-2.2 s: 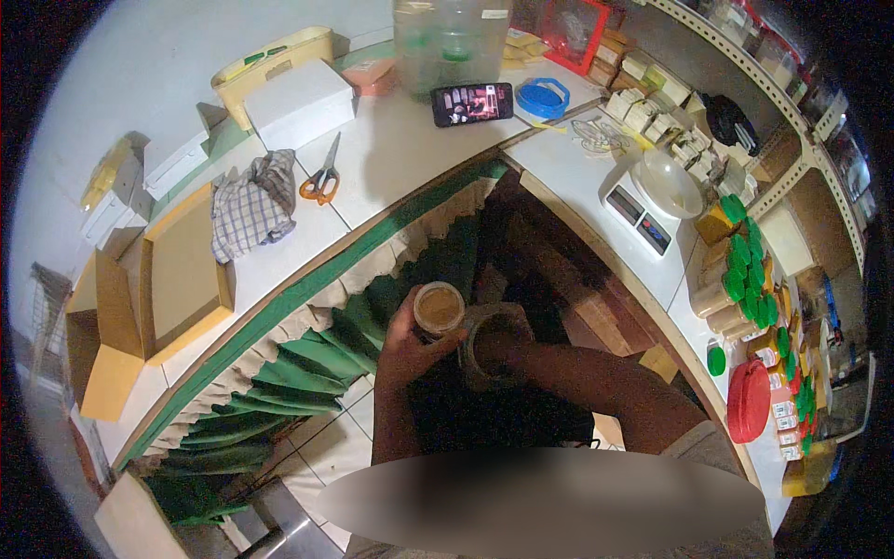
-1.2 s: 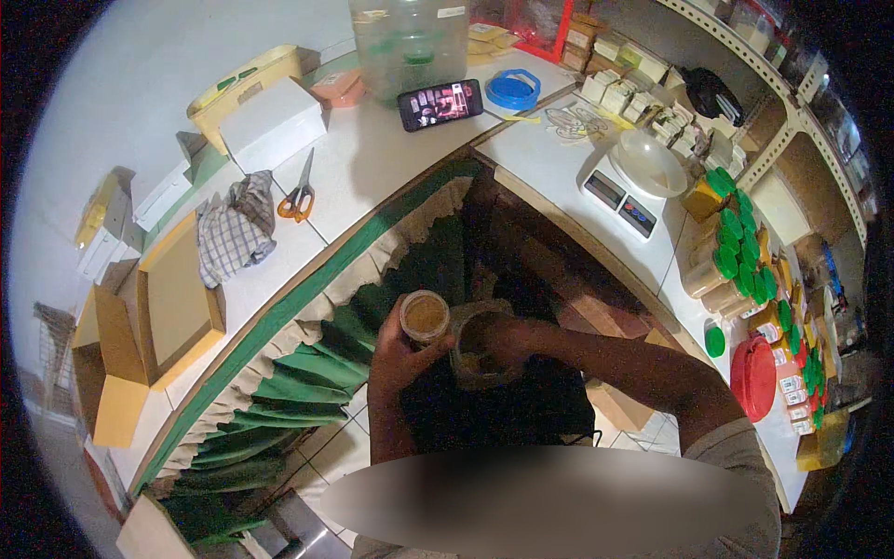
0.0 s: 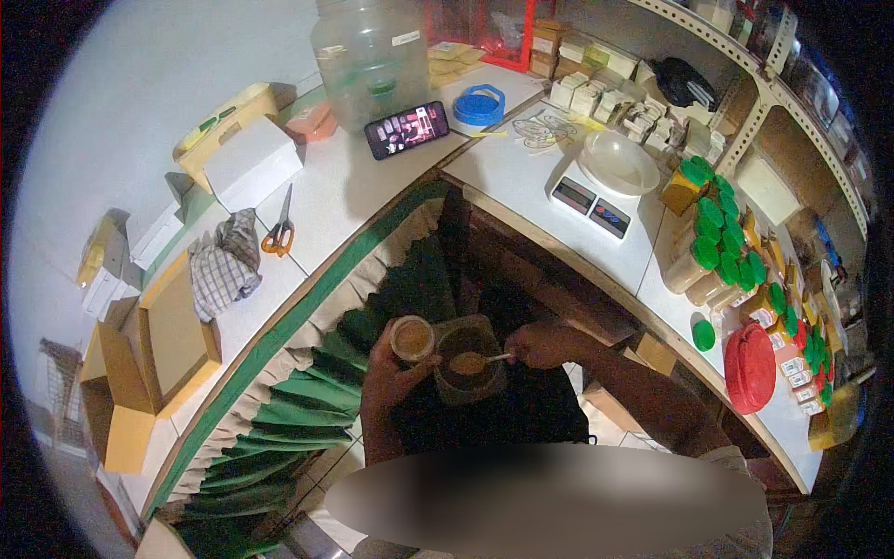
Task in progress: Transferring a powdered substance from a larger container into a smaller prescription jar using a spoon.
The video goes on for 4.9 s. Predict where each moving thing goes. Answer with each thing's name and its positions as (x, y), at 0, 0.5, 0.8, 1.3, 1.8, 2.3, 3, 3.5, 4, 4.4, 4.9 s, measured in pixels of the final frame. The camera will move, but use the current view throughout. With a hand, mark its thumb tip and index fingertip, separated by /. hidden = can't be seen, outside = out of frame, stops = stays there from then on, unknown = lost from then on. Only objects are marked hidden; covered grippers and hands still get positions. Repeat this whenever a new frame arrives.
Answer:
small clear jar of powder: (411, 341) (411, 343) (425, 343) (445, 339) (457, 336) (466, 337) (452, 336) (449, 346) (461, 356) (447, 345) (456, 354)
plastic spoon: (478, 362) (475, 322) (457, 316) (453, 328) (457, 331) (457, 321) (460, 319) (453, 342) (458, 353) (447, 333) (457, 341)
left hand: (438, 360)/(415, 328) (434, 360)/(411, 326) (447, 359)/(425, 324) (471, 355)/(447, 321) (484, 358)/(460, 319) (487, 360)/(457, 316) (465, 374)/(453, 300) (483, 371)/(458, 317) (489, 382)/(472, 331) (470, 376)/(443, 319) (483, 384)/(450, 326)
right hand: (516, 355)/(515, 362) (524, 306)/(519, 317) (505, 290)/(503, 302) (488, 325)/(494, 316) (485, 350)/(482, 333) (526, 334)/(518, 311) (517, 286)/(526, 268) (510, 319)/(515, 302) (508, 337)/(494, 332) (497, 314)/(490, 296) (515, 304)/(520, 286)

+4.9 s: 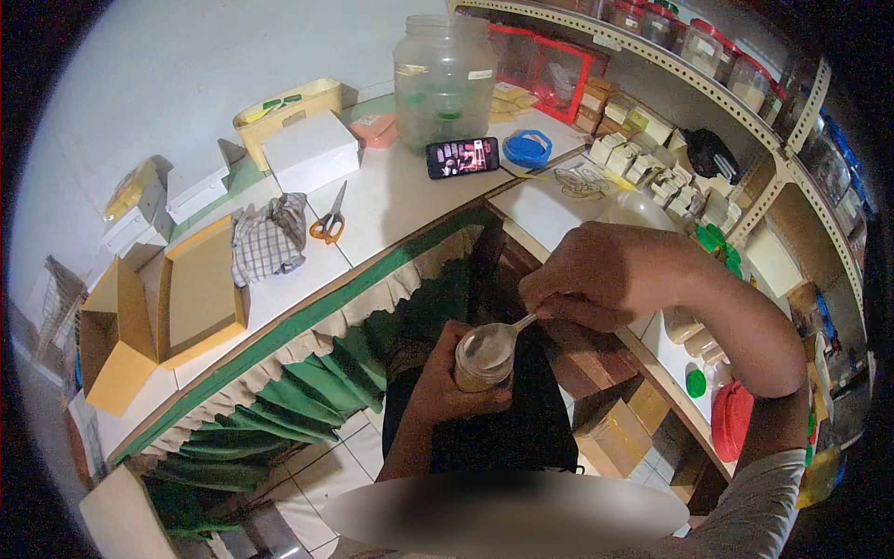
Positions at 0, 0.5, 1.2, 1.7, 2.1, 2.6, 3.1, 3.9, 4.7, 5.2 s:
small clear jar of powder: (483, 359) (488, 360) (486, 348) (496, 361) (487, 362) (487, 369) (487, 347) (484, 357) (484, 333) (486, 353)
plastic spoon: (500, 338) (502, 344) (498, 335) (514, 340) (505, 345) (492, 359) (505, 324) (499, 341) (496, 312) (501, 335)
left hand: (504, 389)/(480, 335) (514, 387)/(494, 341) (505, 379)/(489, 325) (515, 393)/(480, 323) (512, 388)/(492, 340) (511, 395)/(494, 348) (509, 380)/(483, 322) (512, 376)/(490, 332) (499, 377)/(483, 325) (508, 384)/(492, 334)
right hand: (554, 314)/(559, 301) (543, 325)/(547, 317) (540, 328)/(532, 317) (564, 312)/(566, 300) (549, 324)/(551, 311) (540, 346)/(523, 341) (541, 304)/(547, 293) (532, 326)/(534, 316) (543, 294)/(544, 282) (538, 310)/(539, 305)

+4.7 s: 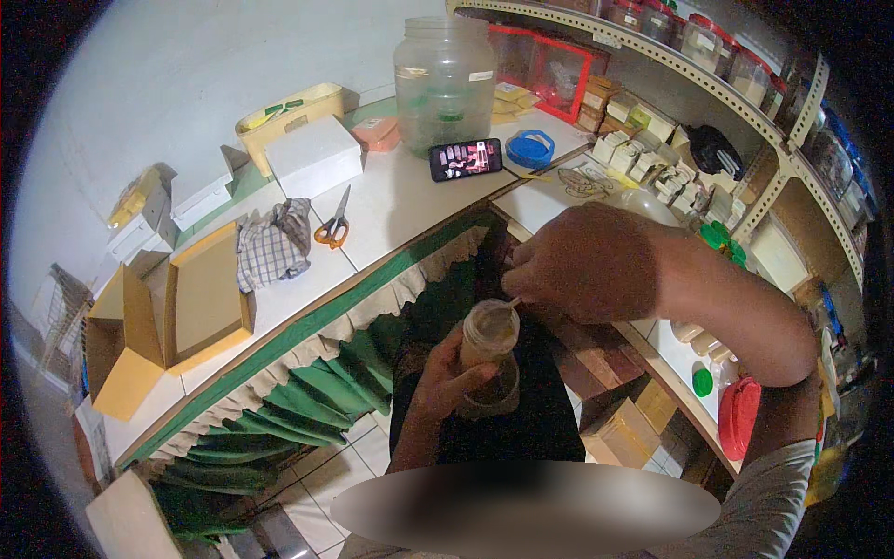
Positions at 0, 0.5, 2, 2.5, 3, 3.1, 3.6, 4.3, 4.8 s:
small clear jar of powder: (489, 335) (491, 355) (414, 358) (416, 349) (419, 345) (425, 345) (440, 355) (474, 363) (476, 362)
plastic spoon: (500, 314) (505, 337) hidden hidden (489, 393) (493, 391) (508, 368) (502, 344) (488, 346)
left hand: (505, 380)/(488, 327) (514, 386)/(497, 336) (440, 378)/(419, 345) (445, 372)/(429, 339) (452, 371)/(436, 342) (454, 373)/(440, 345) (462, 373)/(447, 340) (489, 381)/(475, 346) (500, 377)/(484, 344)
right hand: (547, 296)/(548, 283) (542, 313)/(544, 307) (495, 369)/(490, 358) (495, 341)/(485, 336) (523, 390)/(519, 385) (525, 385)/(521, 383) (551, 360)/(544, 364) (535, 325)/(530, 323) (511, 350)/(506, 343)

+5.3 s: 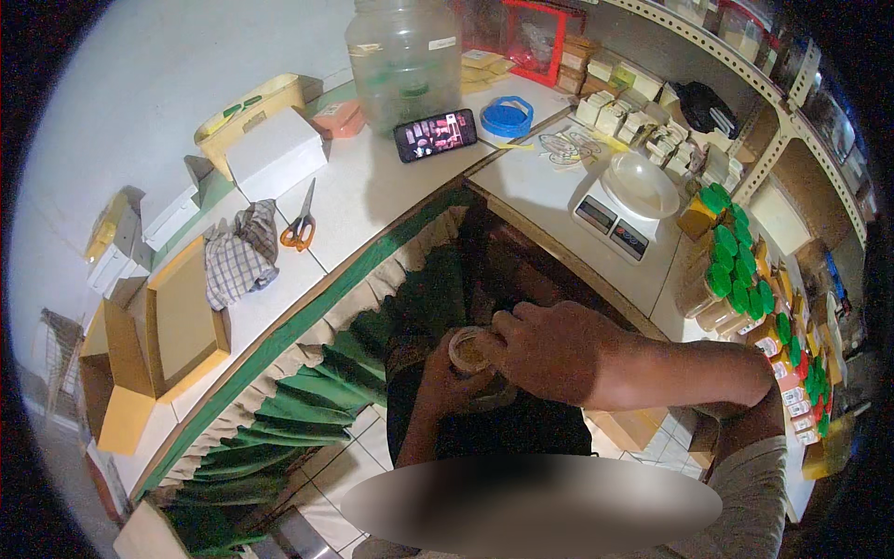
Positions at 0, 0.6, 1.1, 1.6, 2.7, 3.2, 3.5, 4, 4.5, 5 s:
small clear jar of powder: (469, 352) (413, 341) (414, 346) (411, 345) (428, 345) (448, 350) (471, 356) stops
plastic spoon: (476, 344) (495, 347) hidden hidden (499, 353) (474, 333) (484, 344) (485, 347) (480, 346) (487, 337)
left hand: (497, 371)/(477, 335) (447, 353)/(424, 327) (446, 360)/(420, 329) (446, 361)/(419, 330) (456, 361)/(436, 332) (471, 366)/(452, 331) (491, 375)/(474, 339) (495, 377)/(480, 336) (500, 380)/(480, 333) (488, 377)/(474, 328)
right hand: (514, 363)/(502, 339) (527, 362)/(508, 346) (456, 380)/(450, 372) (475, 380)/(471, 374) (541, 337)/(538, 340) (517, 308)/(512, 307) (515, 332)/(509, 325) (523, 356)/(508, 344) (531, 364)/(513, 338) (565, 340)/(551, 316)

